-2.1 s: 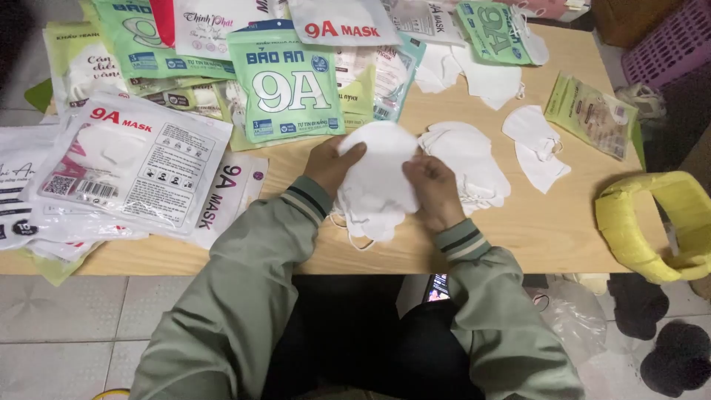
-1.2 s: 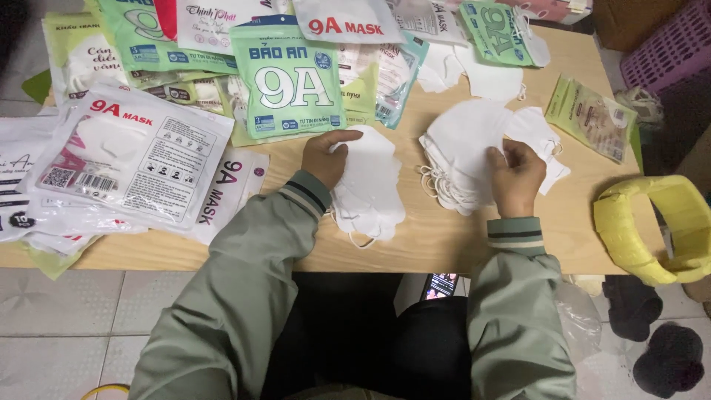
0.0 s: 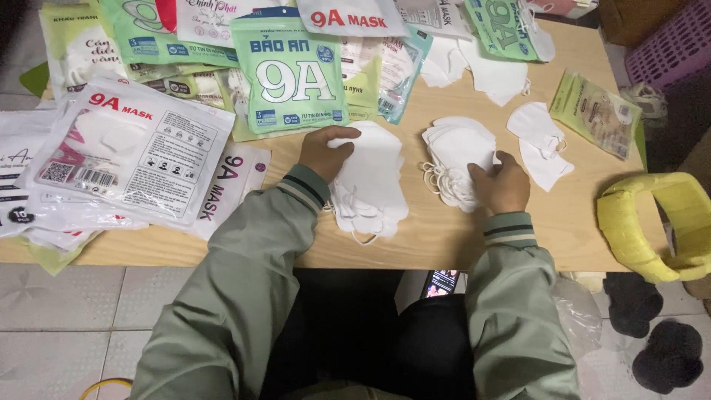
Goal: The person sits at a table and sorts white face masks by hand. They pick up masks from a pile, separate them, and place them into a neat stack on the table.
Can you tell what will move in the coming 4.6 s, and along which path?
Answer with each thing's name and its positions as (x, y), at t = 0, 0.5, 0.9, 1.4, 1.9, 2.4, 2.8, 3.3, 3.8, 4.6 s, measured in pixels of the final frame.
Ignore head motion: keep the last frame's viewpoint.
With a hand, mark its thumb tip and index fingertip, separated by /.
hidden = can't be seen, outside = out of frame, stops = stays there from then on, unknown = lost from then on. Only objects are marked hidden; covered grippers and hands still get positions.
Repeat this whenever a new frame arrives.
white face mask: (462, 151) (462, 137) (396, 158) (389, 165) (365, 169) hidden hidden hidden hidden hidden
white face mask: hidden hidden (469, 148) (469, 148) (419, 135) (405, 161) (382, 173) (374, 173) (374, 173) hidden
white face mask: hidden hidden hidden hidden hidden (470, 145) (470, 145) (462, 149) (438, 143) (375, 174)
left hand: (349, 140)/(357, 127) (350, 137)/(357, 131) (369, 133)/(368, 136) (359, 132)/(360, 139) (345, 131)/(345, 136) (353, 114)/(356, 138) (367, 133)/(362, 133) (353, 146)/(358, 126) (361, 125)/(357, 135) (352, 146)/(357, 128)
right hand: (472, 166)/(500, 155) (483, 148)/(492, 137) (420, 162)/(429, 138) (428, 154)/(429, 152) (459, 146)/(452, 149) (448, 143)/(447, 141) (413, 161)/(407, 168) (462, 170)/(464, 161) (455, 157)/(451, 154) (473, 175)/(473, 164)

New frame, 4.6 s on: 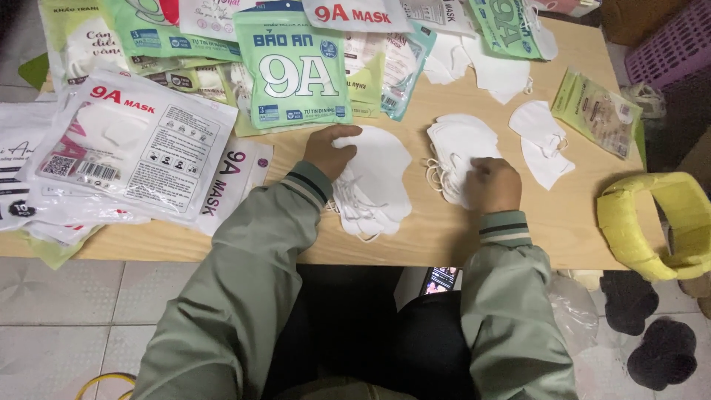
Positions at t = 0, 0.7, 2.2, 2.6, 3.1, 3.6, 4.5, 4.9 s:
white face mask: (464, 148) (463, 151) (372, 174) (374, 174) (374, 174) hidden hidden hidden
white face mask: hidden hidden (464, 152) (464, 152) (459, 152) (404, 177) (382, 174) (378, 177)
left hand: (353, 142)/(358, 125) (354, 144)/(362, 130) (371, 134)/(360, 139) (350, 145)/(349, 136) (346, 143)/(348, 137) (349, 146)/(354, 135) (356, 148)/(346, 123) (352, 152)/(364, 138)
right hand: (473, 173)/(473, 163) (467, 178)/(472, 165) (387, 185)/(379, 180) (454, 171)/(461, 159) (483, 154)/(482, 152) (474, 150)/(472, 147) (458, 178)/(491, 157) (474, 173)/(481, 161)

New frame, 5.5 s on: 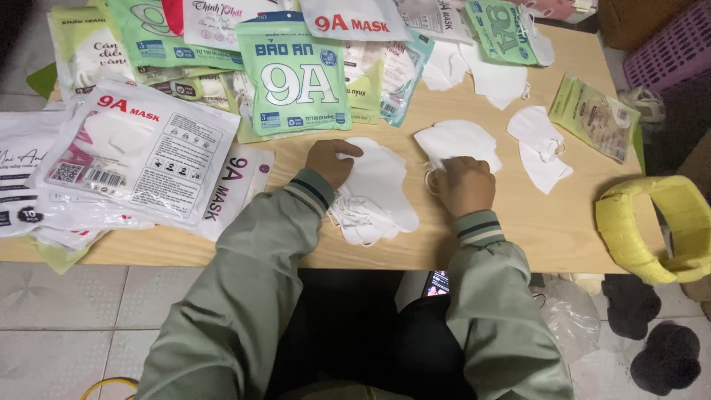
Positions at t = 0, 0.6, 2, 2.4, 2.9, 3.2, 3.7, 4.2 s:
white face mask: (451, 150) (416, 149) hidden hidden hidden hidden hidden hidden
white face mask: hidden (465, 146) (373, 179) (378, 177) (378, 178) hidden hidden hidden
white face mask: hidden hidden (463, 152) (463, 152) (453, 155) (382, 176) (380, 179) (387, 171)
left hand: (348, 157)/(360, 150) (369, 134)/(361, 152) (365, 135)/(356, 154) (351, 153)/(355, 142) (347, 153)/(360, 147) (366, 127)/(358, 152) (351, 150)/(352, 149) (356, 145)/(357, 146)
right hand: (441, 174)/(446, 164) (437, 160)/(433, 154) (397, 180)/(398, 172) (438, 166)/(450, 151) (470, 152)/(470, 149) (409, 173)/(409, 166) (446, 173)/(456, 160) (480, 158)/(479, 151)

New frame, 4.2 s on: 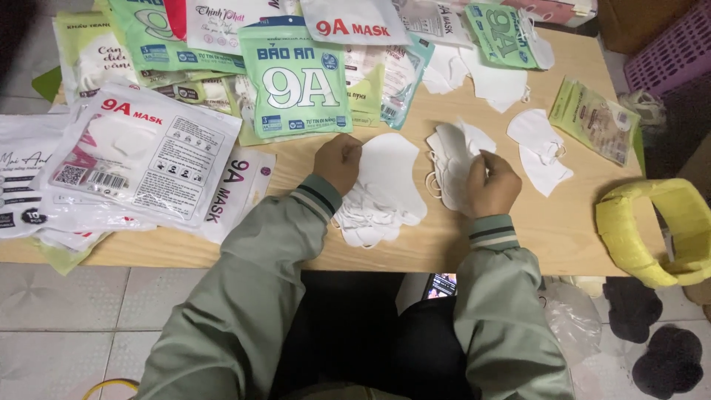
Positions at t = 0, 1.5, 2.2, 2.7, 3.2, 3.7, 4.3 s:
white face mask: (455, 158) (385, 181) hidden hidden hidden hidden hidden
white face mask: hidden (444, 149) (381, 179) (382, 181) hidden hidden hidden
white face mask: hidden (473, 142) (463, 151) (462, 135) (374, 176) (379, 174) hidden
white face mask: hidden hidden hidden (457, 160) (457, 160) (462, 158) (389, 160)
left hand: (357, 147)/(359, 149) (355, 157)/(360, 148) (353, 164)/(356, 139) (352, 163)/(364, 158) (355, 161)/(348, 160) (352, 164)/(347, 152) (357, 150)/(359, 135)
right hand: (482, 160)/(480, 154) (460, 163)/(460, 158) (459, 172)/(469, 160) (470, 157)/(470, 153) (396, 189)/(390, 178) (461, 176)/(462, 170) (412, 175)/(409, 169)

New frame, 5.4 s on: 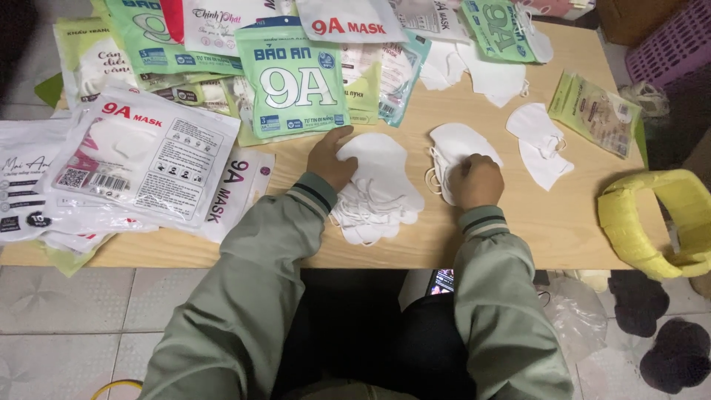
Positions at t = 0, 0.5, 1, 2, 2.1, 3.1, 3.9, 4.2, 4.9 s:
white face mask: (460, 153) (380, 173) (378, 166) hidden hidden hidden hidden hidden hidden
white face mask: hidden (469, 162) (465, 157) (381, 154) (384, 152) (395, 184) hidden hidden hidden
white face mask: hidden hidden hidden (468, 165) (468, 165) (479, 142) (368, 165) (372, 168) (390, 173)
left hand: (352, 154)/(350, 126) (369, 138)/(358, 153) (354, 152)/(352, 152) (363, 132)/(361, 139) (366, 147)/(362, 150) (363, 177)/(362, 156) (362, 158)/(355, 143) (351, 160)/(341, 153) (368, 162)/(370, 138)
right hand: (462, 170)/(466, 165) (406, 180)/(406, 172) (458, 176)/(467, 165) (386, 186)/(383, 174) (382, 187)/(379, 175) (477, 157)/(479, 152) (354, 176)/(363, 136) (455, 152)/(451, 138) (469, 173)/(491, 178)

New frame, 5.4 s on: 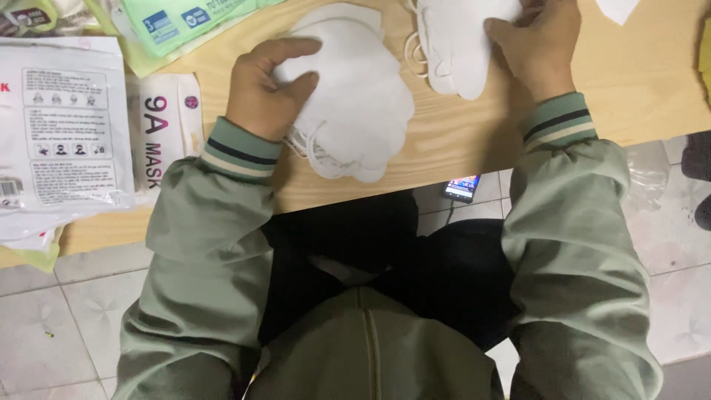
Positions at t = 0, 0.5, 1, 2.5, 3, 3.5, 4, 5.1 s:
white face mask: (461, 39) (476, 29) (367, 80) (330, 53) (336, 56) (334, 51) hidden hidden
white face mask: hidden hidden (443, 29) (443, 29) (443, 50) (430, 40) (346, 77) (319, 51)
left hand: (315, 73)/(316, 45) (318, 76)/(321, 51) (337, 62)/(341, 53) (291, 39)/(305, 17) (294, 41)/(312, 26) (292, 37)/(308, 21) (311, 41)/(330, 27) (298, 36)/(309, 23)
right hand: (491, 23)/(524, 25) outside/(550, 4) (416, 39)/(421, 37) outside (472, 39)/(491, 0) outside (418, 23)/(427, 21) outside

